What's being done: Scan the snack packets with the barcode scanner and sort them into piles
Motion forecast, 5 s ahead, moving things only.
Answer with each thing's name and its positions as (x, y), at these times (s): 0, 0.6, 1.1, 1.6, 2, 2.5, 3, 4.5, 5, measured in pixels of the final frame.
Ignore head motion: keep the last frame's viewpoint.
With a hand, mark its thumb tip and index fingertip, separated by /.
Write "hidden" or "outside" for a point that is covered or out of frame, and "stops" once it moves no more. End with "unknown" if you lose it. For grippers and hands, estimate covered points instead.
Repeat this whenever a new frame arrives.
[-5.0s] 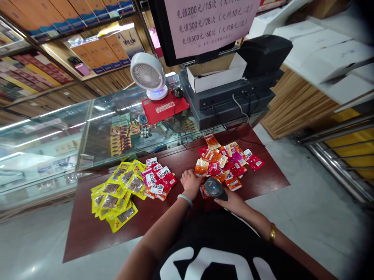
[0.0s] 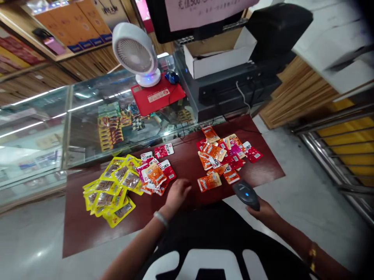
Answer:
dark handheld barcode scanner: (246, 194) (211, 182) (208, 182) (221, 177) (218, 172) (210, 176) (206, 179) (214, 174) (222, 164)
orange snack packet: (213, 180) (190, 174) (152, 173) hidden hidden hidden hidden hidden hidden
orange snack packet: hidden (216, 152) (216, 152) (216, 152) (196, 157) (189, 164) (173, 164) (152, 149) (152, 149)
left hand: (189, 189)/(188, 185) (191, 180)/(186, 179) (170, 173)/(163, 168) (210, 149)/(202, 147) (194, 157)/(193, 158) (180, 163)/(181, 171) (165, 165)/(166, 169) (192, 154)/(189, 151) (212, 136)/(203, 132)
right hand: (244, 203)/(242, 195) (213, 194)/(208, 183) (209, 194)/(205, 179) (220, 187)/(218, 177) (217, 182)/(215, 173) (210, 186)/(208, 176) (206, 190)/(204, 180) (213, 183)/(211, 175) (218, 171)/(217, 166)

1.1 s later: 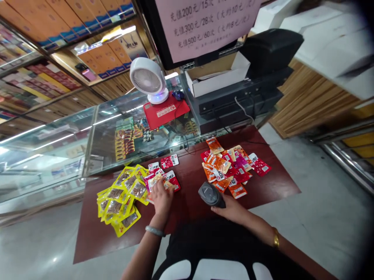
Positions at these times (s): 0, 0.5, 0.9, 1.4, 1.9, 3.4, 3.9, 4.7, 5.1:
dark handheld barcode scanner: (210, 195) (225, 190) (222, 185) (213, 189) (209, 192) (218, 187) (226, 176) (206, 195) (202, 200)
orange snack packet: (220, 164) (220, 164) (200, 168) (193, 176) (178, 175) (159, 160) stops
orange snack packet: (214, 145) (214, 145) (214, 145) (214, 145) (214, 145) (214, 145) (214, 143) (191, 172) (156, 179)
left hand: (174, 184)/(168, 179) (214, 161)/(206, 158) (198, 168)/(198, 170) (184, 174)/(185, 182) (170, 176)/(170, 180) (196, 165)/(193, 162) (216, 147)/(207, 143) (188, 172)/(185, 173) (161, 180)/(156, 181)
right hand: (212, 208)/(208, 192) (223, 201)/(222, 190) (220, 196)/(219, 186) (212, 200)/(211, 189) (209, 204)/(208, 193) (216, 196)/(214, 188) (222, 184)/(221, 179) (206, 208)/(204, 194) (204, 214)/(201, 199)

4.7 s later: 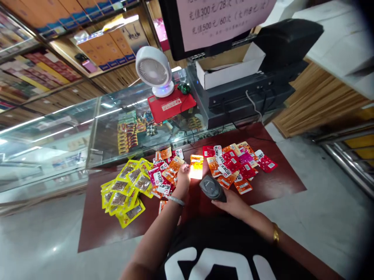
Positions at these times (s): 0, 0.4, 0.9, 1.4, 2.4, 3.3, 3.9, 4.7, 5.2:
dark handheld barcode scanner: (212, 189) (208, 193) (220, 185) (219, 184) (222, 189) (221, 189) (221, 191) (215, 194) (222, 191)
orange snack packet: (196, 166) (161, 173) (168, 166) (168, 166) hidden hidden hidden hidden hidden
red snack packet: (212, 151) (212, 151) (214, 151) (205, 157) (174, 167) stops
orange snack packet: (214, 166) (214, 166) (214, 166) (214, 166) (214, 166) (215, 166) (212, 176) (197, 175) (179, 163)
left hand: (193, 166)/(190, 167) (166, 174)/(161, 174) (211, 153)/(209, 144) (204, 157)/(201, 154) (213, 161)/(208, 153) (216, 170)/(218, 159) (206, 177)/(207, 166) (200, 176)/(195, 174) (191, 169)/(187, 164)
right hand: (212, 201)/(210, 188) (210, 207)/(207, 193) (218, 195)/(217, 185) (218, 195)/(217, 185) (221, 200)/(219, 189) (220, 200)/(219, 190) (219, 202)/(218, 190) (216, 208)/(213, 195) (221, 203)/(219, 191)

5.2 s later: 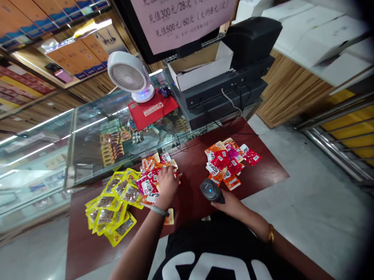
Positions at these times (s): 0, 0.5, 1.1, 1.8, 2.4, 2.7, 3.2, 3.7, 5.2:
dark handheld barcode scanner: (212, 191) (224, 189) (212, 190) (225, 191) (213, 191) (217, 189) (219, 186) (220, 183) (224, 182)
orange snack packet: (167, 169) (167, 182) stops
red snack packet: (214, 170) (210, 166) (189, 182) (183, 191) (183, 191) hidden hidden hidden hidden
orange snack packet: hidden (220, 173) (220, 173) (220, 173) (196, 182) (191, 188) (192, 192) (192, 192) hidden
red snack packet: hidden hidden (214, 162) (214, 162) (214, 162) (214, 162) (212, 163) (208, 167) hidden
left hand: (180, 174)/(175, 169) (211, 171)/(206, 164) (187, 188)/(182, 183) (208, 177)/(207, 174) (193, 189)/(188, 184) (192, 178)/(188, 170) (210, 165)/(206, 157) (209, 167)/(202, 160) (211, 158)/(205, 153)
right hand: (211, 205)/(210, 192) (222, 200)/(222, 190) (212, 203)/(210, 191) (223, 202)/(222, 190) (213, 203)/(211, 192) (216, 202)/(214, 190) unknown

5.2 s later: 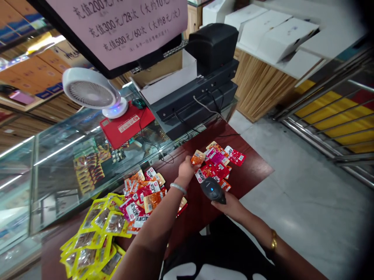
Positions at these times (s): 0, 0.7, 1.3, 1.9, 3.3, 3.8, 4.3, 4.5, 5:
dark handheld barcode scanner: (213, 191) (200, 201) (217, 199) (203, 201) (223, 194) (224, 193) (219, 195) (216, 197) (220, 201)
orange snack packet: (198, 159) (166, 196) (171, 193) (171, 193) hidden hidden hidden hidden hidden
red snack packet: (203, 174) (203, 174) (203, 172) (184, 190) (176, 177) stops
red snack packet: hidden hidden hidden (219, 171) (219, 171) (203, 179) (202, 179) (200, 182) (171, 186)
orange snack packet: (224, 185) (224, 185) (224, 185) (224, 185) hidden hidden hidden hidden (215, 181)
left hand: (198, 166)/(191, 161) (170, 198)/(164, 191) (202, 180)/(197, 171) (179, 188)/(190, 193) (212, 161)/(204, 153) (201, 171)/(192, 162) (197, 186)/(194, 178) (195, 188)/(191, 180) (202, 185)/(203, 175)
right hand: (211, 202)/(210, 193) (200, 216)/(198, 202) (216, 211)/(214, 201) (202, 217)/(199, 202) (220, 206)/(220, 199) (222, 205)/(222, 200) unknown

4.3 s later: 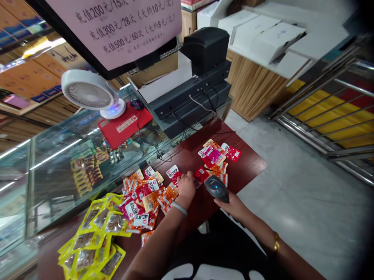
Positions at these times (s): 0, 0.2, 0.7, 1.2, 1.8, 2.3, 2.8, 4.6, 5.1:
dark handheld barcode scanner: (217, 190) (214, 191) (218, 195) (219, 194) (209, 199) (207, 197) (219, 183) hidden (219, 183)
red snack packet: (200, 176) (198, 179) (170, 184) (170, 184) (170, 184) hidden hidden hidden hidden
orange snack packet: hidden hidden (213, 177) (207, 178) (190, 177) (169, 186) (170, 183) stops
magenta snack packet: (215, 157) (215, 157) (215, 157) (215, 157) (215, 157) (215, 157) (216, 153) (177, 175) (158, 183)
left hand: (195, 183)/(192, 176) (193, 185)/(190, 177) (200, 181)/(201, 171) (204, 184)/(198, 177) (186, 179)/(187, 183) (165, 182)/(161, 178) (215, 154)/(206, 147) (171, 177)/(167, 173) (206, 159)/(198, 154)

